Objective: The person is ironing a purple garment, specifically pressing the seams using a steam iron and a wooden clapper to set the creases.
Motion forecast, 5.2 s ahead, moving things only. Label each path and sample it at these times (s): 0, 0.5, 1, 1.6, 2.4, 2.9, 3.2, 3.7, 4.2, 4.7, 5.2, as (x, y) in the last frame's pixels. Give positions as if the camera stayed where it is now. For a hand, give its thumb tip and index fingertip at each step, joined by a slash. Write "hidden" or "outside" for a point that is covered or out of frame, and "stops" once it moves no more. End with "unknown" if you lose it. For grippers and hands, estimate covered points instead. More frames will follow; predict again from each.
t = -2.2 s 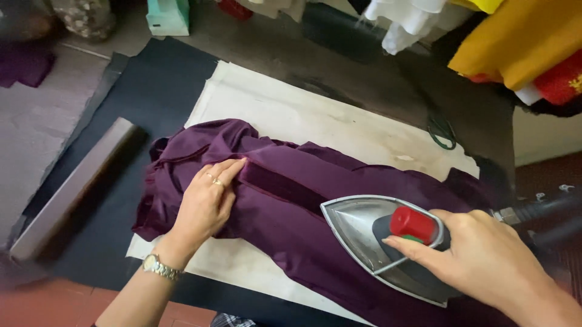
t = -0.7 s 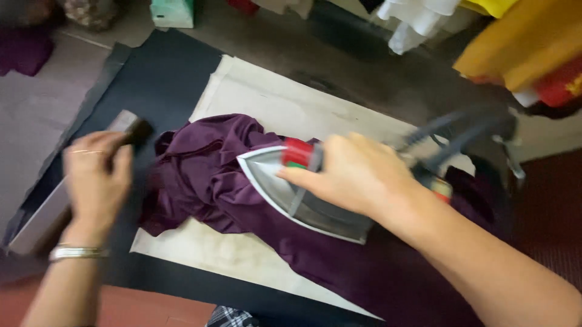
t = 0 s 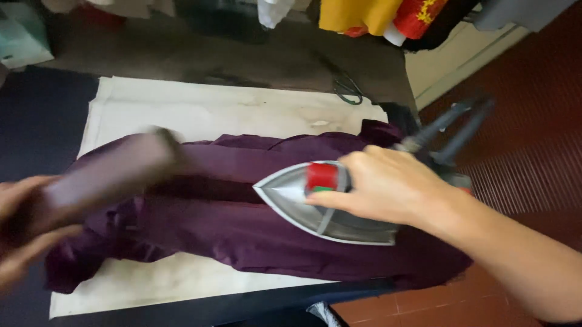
steam iron: (336, 202) (437, 221) (499, 219) (416, 110) (273, 95) stops
wooden clapper: (91, 186) (214, 184) (298, 189) (417, 200) (284, 200) (139, 200) (278, 195) outside outside stops
purple garment: (250, 207) (250, 207) (250, 207) (250, 207) (250, 207) (250, 207) (250, 207) (250, 207) (269, 199) (272, 188) (293, 207)
left hand: (75, 231)/(65, 188) (216, 210)/(225, 166) (299, 214)/(306, 171) (417, 218)/(429, 193) unknown
right hand: (305, 199)/(353, 203) (440, 217)/(458, 221) (502, 196)/(529, 217) (411, 71)/(428, 84) (299, 81)/(297, 71) (390, 83)/(379, 85) (332, 110)/(322, 111) (348, 151)/(341, 153) (259, 171)/(269, 164) (318, 149)/(326, 149) unknown

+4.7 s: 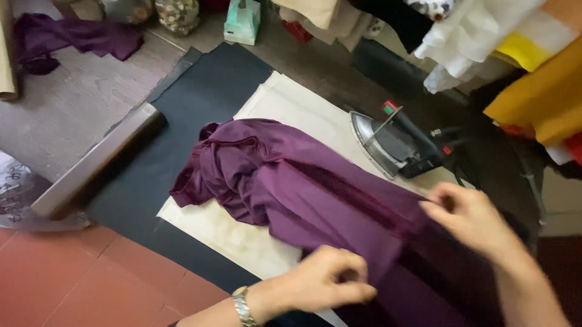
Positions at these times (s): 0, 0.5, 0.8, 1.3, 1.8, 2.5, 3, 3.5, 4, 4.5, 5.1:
purple garment: (350, 218) (371, 246) (344, 248) (356, 242) (349, 236) (361, 243) (356, 240) (349, 232) (332, 227) (352, 238) (347, 237)
left hand: (375, 293)/(356, 293) outside (394, 225)/(389, 219) (294, 145)/(284, 146) (296, 154)/(287, 150) (301, 153)/(289, 154) (305, 146)/(294, 144) (278, 201)/(273, 175) (241, 183)/(246, 166) (246, 140)/(253, 143) outside/(472, 301)

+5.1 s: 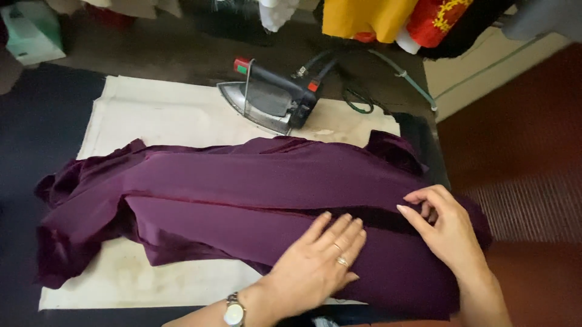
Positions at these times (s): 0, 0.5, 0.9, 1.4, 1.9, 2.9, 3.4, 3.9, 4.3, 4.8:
steam iron: (270, 96) (270, 96) (270, 96) (270, 96) (270, 96) (270, 96) (270, 96) (266, 104) (327, 80) (460, 261)
purple garment: (268, 213) (276, 208) (278, 207) (280, 208) (280, 207) (250, 214) stops
left hand: (355, 276)/(362, 234) (139, 208)/(138, 180) (119, 204)/(124, 171) (74, 198)/(109, 160) (122, 180)/(123, 186) (214, 229)/(213, 182) (188, 220)/(182, 182) (186, 224)/(181, 193) (188, 218)/(182, 185) (186, 220)/(179, 186)
right hand: (402, 210)/(406, 203) (404, 211)/(406, 204) (403, 210)/(405, 201) (403, 211)/(405, 202) (403, 211)/(405, 201) (354, 255)/(358, 216) (425, 177)/(422, 157) (244, 73)/(259, 91) (321, 48)/(343, 71) (480, 253)/(487, 250)

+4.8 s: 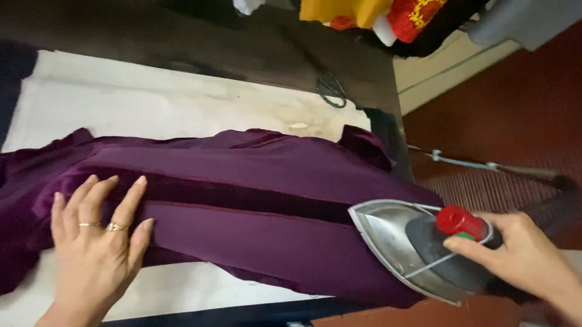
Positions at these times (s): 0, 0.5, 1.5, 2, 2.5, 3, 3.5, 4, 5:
steam iron: (427, 250) (377, 238) (140, 194) (122, 199) (317, 231) (442, 230) (362, 80) (234, 90) (231, 87)
wooden clapper: outside outside outside outside (18, 227) (160, 191) (342, 207) (318, 194) outside
left hand: (151, 219)/(141, 181) (130, 217)/(113, 179) outside unknown
right hand: (447, 242)/(452, 239) (380, 235)/(390, 228) (64, 183)/(158, 180) (17, 195)/(129, 178) (289, 216)/(359, 219) (436, 196)/(475, 220) (353, 46)/(371, 51) (206, 73)/(226, 75) (390, 158)/(379, 158)

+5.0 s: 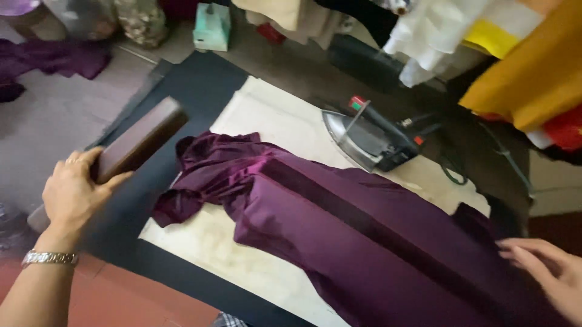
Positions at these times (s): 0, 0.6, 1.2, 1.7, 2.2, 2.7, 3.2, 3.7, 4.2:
wooden clapper: (107, 163) (172, 156) stops
purple garment: (346, 227) (337, 231) (362, 226) (399, 263) (394, 266) (374, 256) (371, 254) (376, 260) (386, 265)
left hand: (131, 173)/(104, 154) (325, 262)/(295, 264) outside (349, 233)/(345, 225) (244, 230)/(233, 236) (315, 168)/(294, 167) (285, 165)/(284, 152) (302, 199)/(305, 177) (264, 207)/(249, 195)
right hand: (517, 251)/(501, 246) (347, 196)/(360, 201) (470, 233)/(483, 239) outside outside (483, 249)/(480, 248) outside outside outside

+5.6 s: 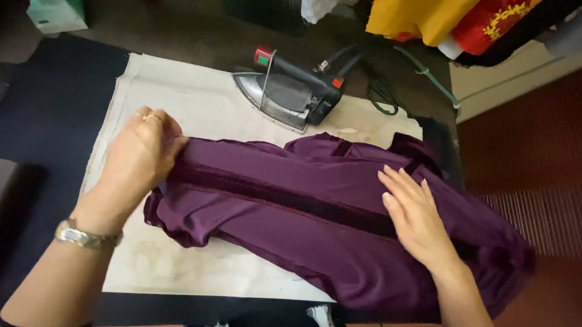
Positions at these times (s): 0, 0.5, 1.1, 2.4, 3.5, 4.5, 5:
steam iron: (290, 90) (290, 90) (290, 90) (290, 90) (290, 90) (379, 109) (360, 192)
purple garment: (332, 218) (335, 215) (335, 206) (329, 196) (329, 196) (325, 193) (299, 196)
left hand: (184, 139)/(173, 137) (309, 234)/(329, 207) (313, 239)/(334, 210) (320, 240)/(335, 206) (207, 185)/(207, 167) (198, 163)/(181, 165) (191, 165)/(184, 161)
right hand: (387, 196)/(377, 175) (385, 178)/(385, 181) (387, 201)/(385, 201) (357, 244)/(346, 206) (361, 125)/(353, 115) (396, 66)/(435, 96) (356, 193)/(375, 189)

